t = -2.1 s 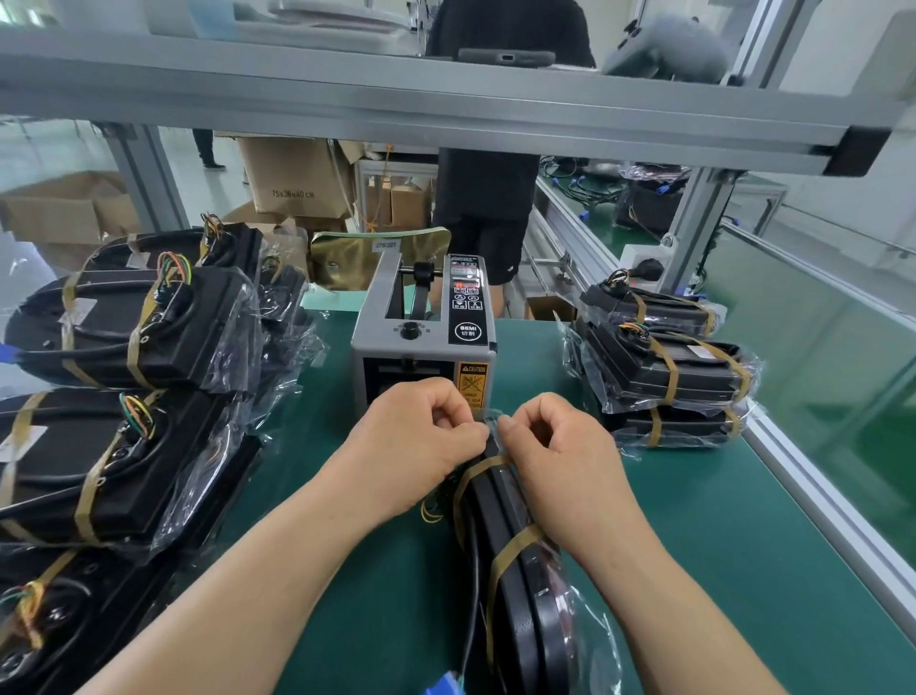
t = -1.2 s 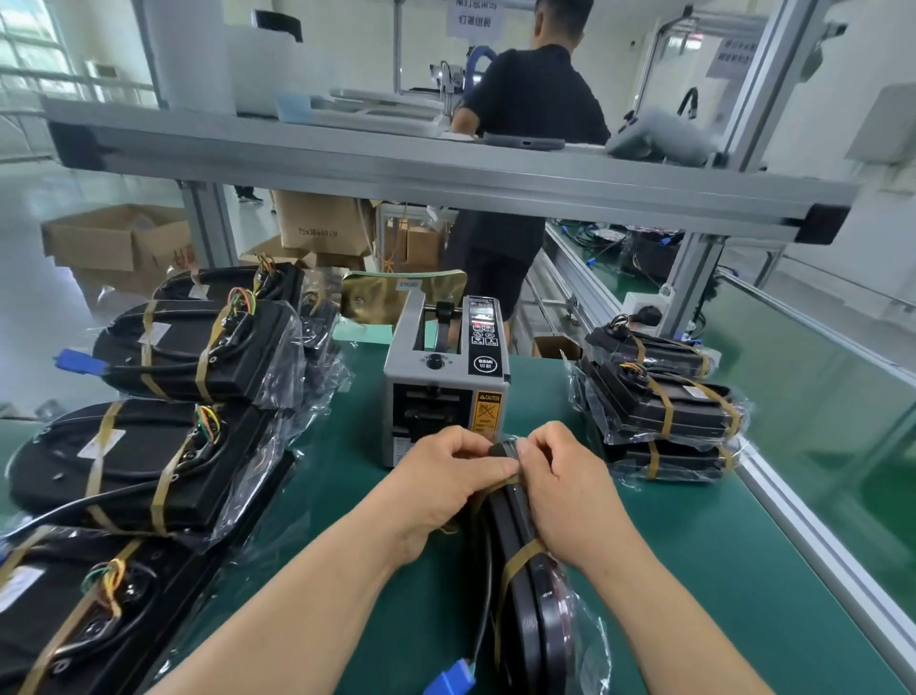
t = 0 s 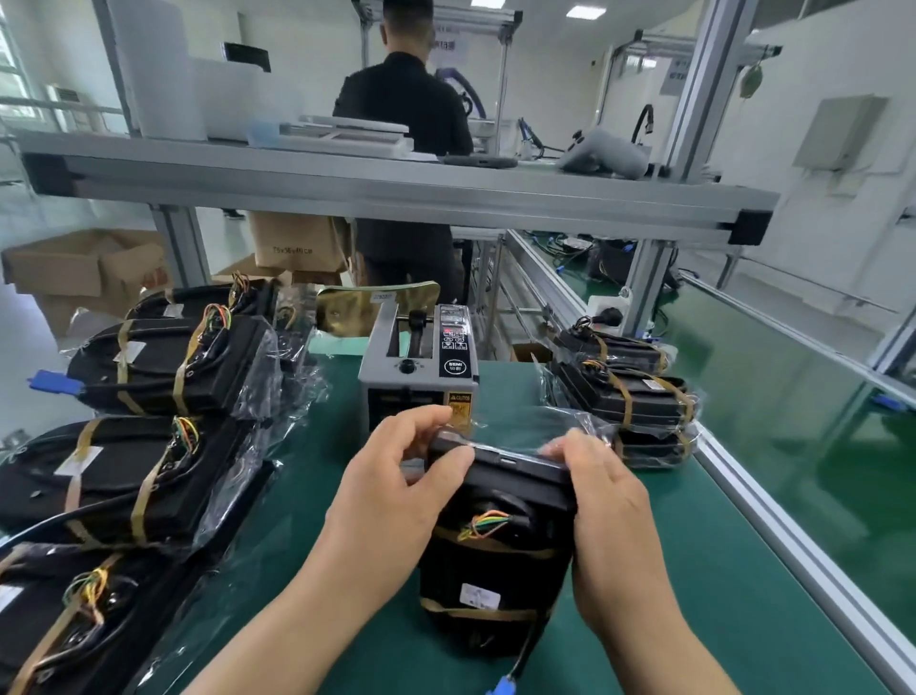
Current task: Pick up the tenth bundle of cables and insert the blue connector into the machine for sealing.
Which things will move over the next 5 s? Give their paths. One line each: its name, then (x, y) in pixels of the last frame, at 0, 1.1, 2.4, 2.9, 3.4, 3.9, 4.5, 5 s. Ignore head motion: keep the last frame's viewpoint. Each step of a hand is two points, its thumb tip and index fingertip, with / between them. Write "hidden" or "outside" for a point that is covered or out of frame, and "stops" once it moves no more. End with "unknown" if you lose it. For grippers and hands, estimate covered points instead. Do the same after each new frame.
black lamp unit with banded cable, blue connector and clear film: (495, 545) (521, 519) (512, 525) (511, 525) (507, 523) (520, 525) (535, 532) (472, 540)
left hand: (467, 451)/(461, 411) (404, 408)/(399, 414) (501, 461)/(491, 476) (511, 464)/(488, 473) (518, 475)/(462, 443) (506, 453)/(464, 426) (516, 549)/(520, 469) (458, 547)/(495, 467)
right hand: (555, 439)/(529, 467) (606, 456)/(561, 438) (587, 459)/(532, 447) (583, 460)/(524, 447) (581, 463)/(525, 449) (599, 459)/(552, 451) (583, 512)/(579, 470) (560, 501)/(553, 502)

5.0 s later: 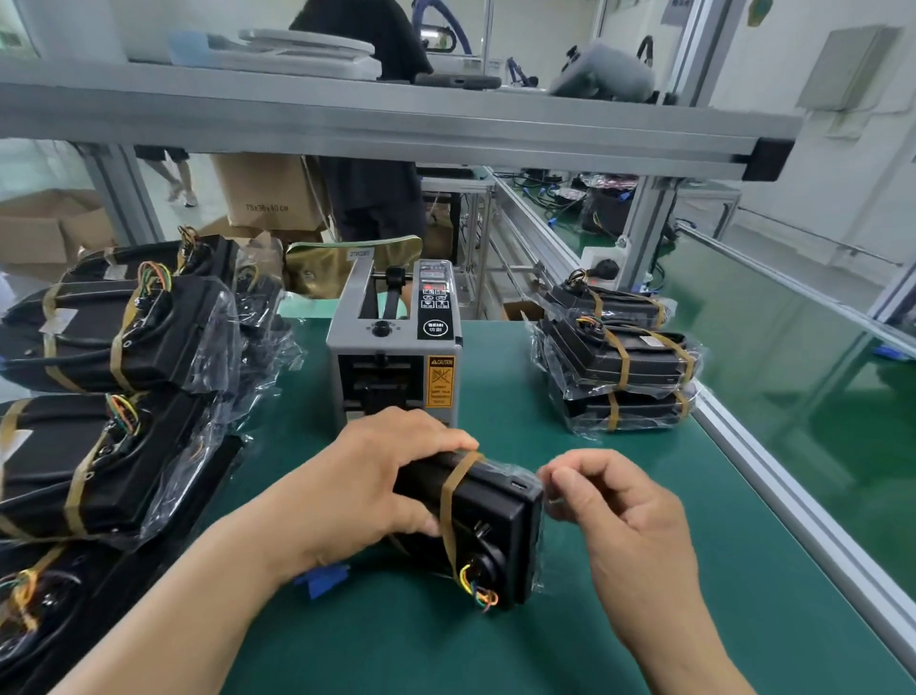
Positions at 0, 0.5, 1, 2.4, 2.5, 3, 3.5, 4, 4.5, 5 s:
black lamp unit with banded cable, blue connector and clear film: (455, 519) (462, 528) (485, 508) (480, 522) (480, 525) (473, 536) (472, 537) (465, 538) stops
left hand: (440, 527)/(479, 438) (443, 541)/(483, 447) (376, 401)/(376, 398) (496, 521)/(487, 533) (499, 525)/(489, 539) (490, 527)/(483, 541) (484, 522)/(481, 539) (480, 523)/(473, 539) (476, 532)/(465, 545) (484, 538)/(473, 544)
right hand: (552, 473)/(544, 476) (548, 459)/(567, 485) (487, 582)/(505, 494) (443, 618)/(470, 513) (443, 617)/(471, 512) (517, 570)/(511, 550) (505, 579)/(528, 574) (550, 527)/(545, 550) (590, 543)/(578, 573) (472, 592)/(532, 555)

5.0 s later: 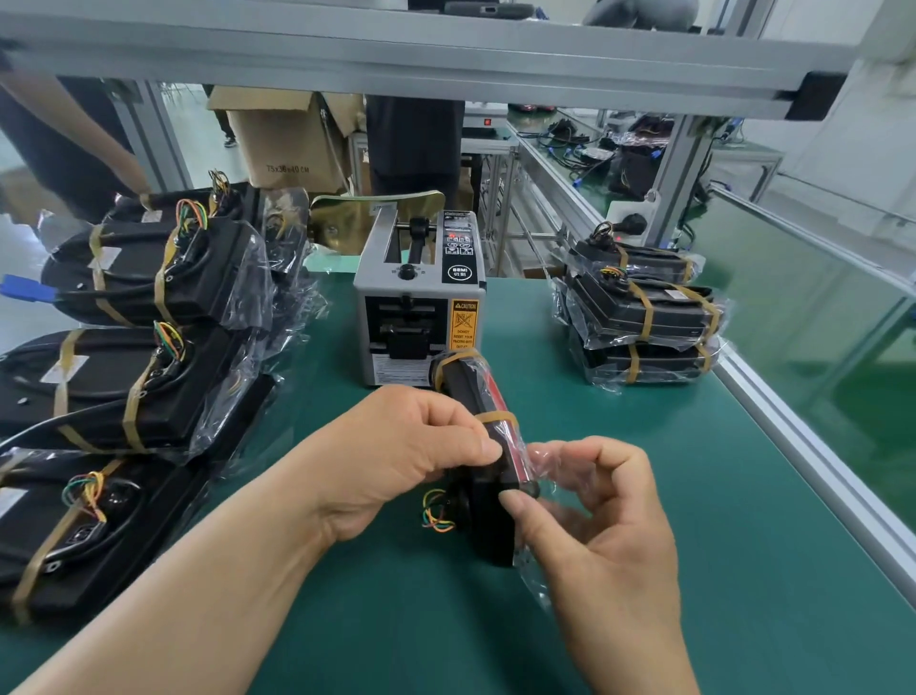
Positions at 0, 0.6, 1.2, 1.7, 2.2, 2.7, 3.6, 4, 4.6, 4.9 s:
black lamp unit with banded cable, blue connector and clear film: (484, 459) (485, 459) (485, 455) (492, 455) (494, 451) (487, 439) (487, 450) stops
left hand: (506, 457)/(495, 460) (508, 452)/(491, 463) (516, 448)/(474, 441) (526, 470)/(486, 441) (502, 434)/(479, 442) (500, 435)/(480, 434) (411, 320)/(413, 328) (406, 318)/(401, 321) (479, 360)/(466, 369) (474, 361)/(462, 370)
right hand: (493, 506)/(552, 468) (495, 499)/(549, 467) (504, 507)/(551, 465) (509, 506)/(557, 470) (456, 362)/(486, 346) (478, 338)/(500, 355) (485, 349)/(502, 371) stops

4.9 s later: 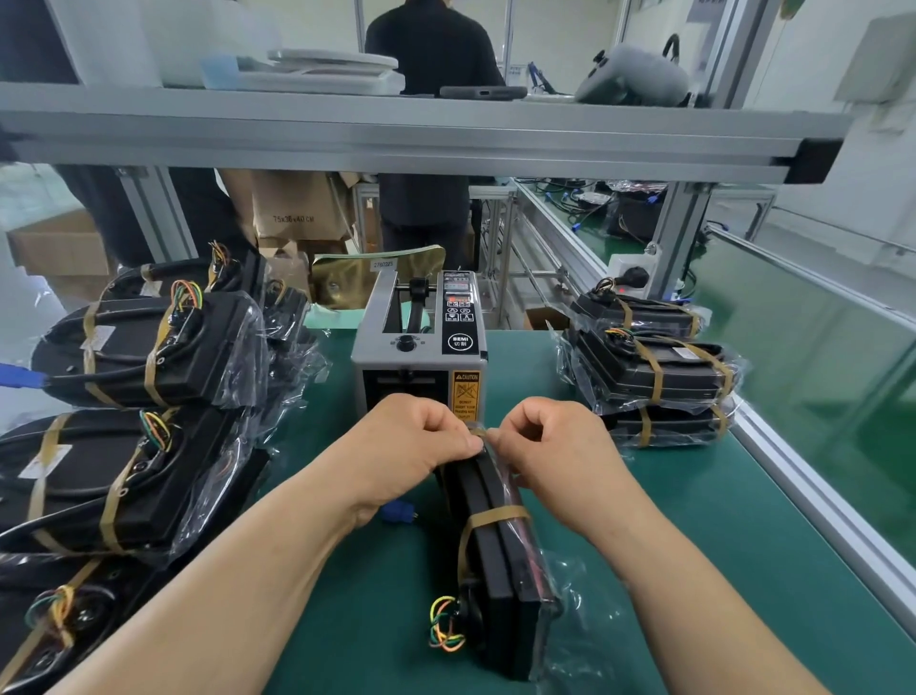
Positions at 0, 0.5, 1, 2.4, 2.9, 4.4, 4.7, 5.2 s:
black lamp unit with banded cable, blue connector and clear film: (492, 549) (492, 549) (495, 546) (556, 563) (425, 469) (208, 372) (207, 418) (208, 403)
left hand: (477, 440)/(464, 453) (482, 440)/(460, 450) (490, 427)/(473, 431) (412, 547)/(362, 451) (126, 398)/(157, 390) outside outside outside/(8, 361)
right hand: (484, 427)/(506, 451) (481, 427)/(502, 451) (491, 427)/(510, 450) (519, 572)/(450, 500) (539, 508)/(468, 375) (97, 386)/(156, 324) (80, 448)/(153, 353) (133, 424)/(170, 332)

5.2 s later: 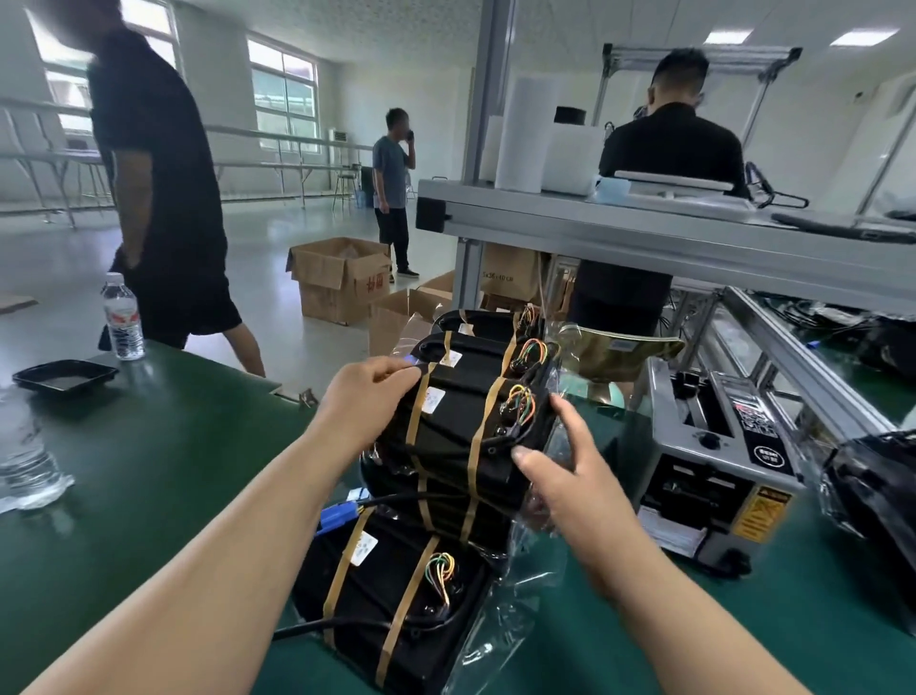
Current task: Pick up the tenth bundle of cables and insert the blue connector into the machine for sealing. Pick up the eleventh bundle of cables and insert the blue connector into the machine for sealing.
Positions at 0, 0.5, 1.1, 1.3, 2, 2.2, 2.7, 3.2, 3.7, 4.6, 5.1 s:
black lamp unit with banded cable, blue connector and clear film: (461, 427) (463, 427) (478, 434) (486, 440) stops
black lamp unit with banded cable, blue connector and clear film: (880, 487) (880, 487) (880, 487) (880, 487) (880, 487) outside outside outside outside outside outside
left hand: (415, 365)/(419, 369) (408, 357)/(409, 374) (424, 378)/(417, 376) (426, 358)/(392, 347) outside/(890, 489) outside/(877, 515) outside outside (896, 538)/outside outside (895, 597)/outside
right hand: (516, 446)/(550, 383) (530, 459)/(572, 408) (605, 499)/(634, 443) (671, 522)/(696, 461) outside outside outside outside outside/(895, 630) outside outside

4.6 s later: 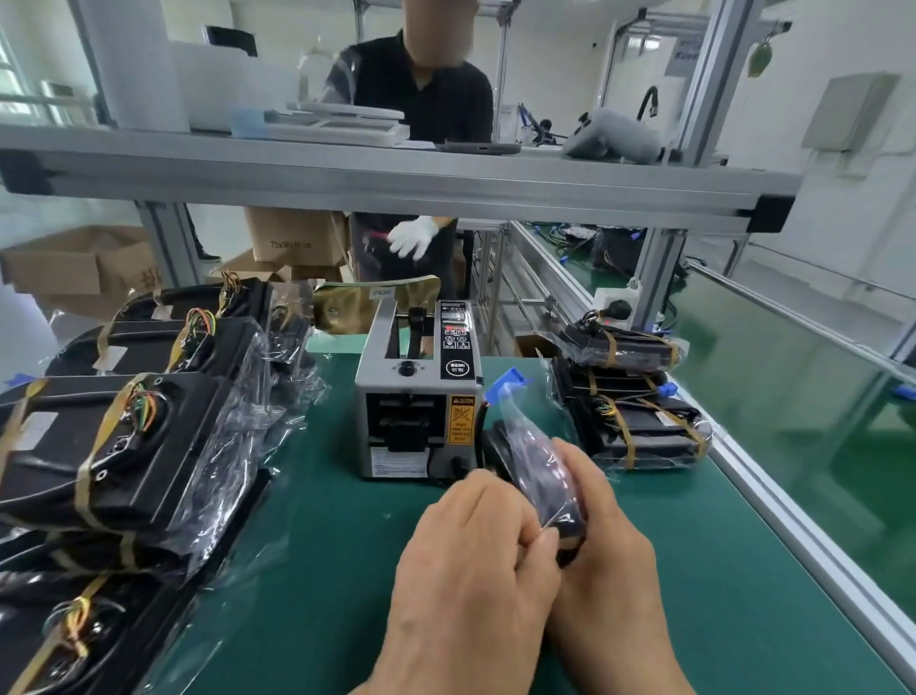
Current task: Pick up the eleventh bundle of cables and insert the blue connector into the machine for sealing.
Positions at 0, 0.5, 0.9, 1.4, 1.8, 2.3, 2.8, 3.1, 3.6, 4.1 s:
black lamp unit with banded cable, blue connector and clear film: (532, 502) (536, 529) (544, 541) (542, 537) (543, 540) (539, 540) (528, 542) (526, 545) (523, 546) (520, 553)
left hand: (566, 529)/(543, 557) (483, 466)/(485, 424) (449, 392)/(461, 383) (400, 423)/(404, 431) (415, 414)/(409, 417) (460, 445)/(455, 471) (513, 470)/(503, 489) (515, 474)/(502, 490) (507, 477)/(493, 483) (501, 462)/(477, 483)
right hand: (501, 552)/(527, 446) (493, 589)/(518, 461) (507, 601)/(526, 478) (491, 603)/(541, 473) (494, 600)/(531, 476) (500, 604)/(529, 481) (493, 605)/(522, 486) (492, 607)/(519, 483) (488, 606)/(517, 487) (490, 607)/(504, 489)

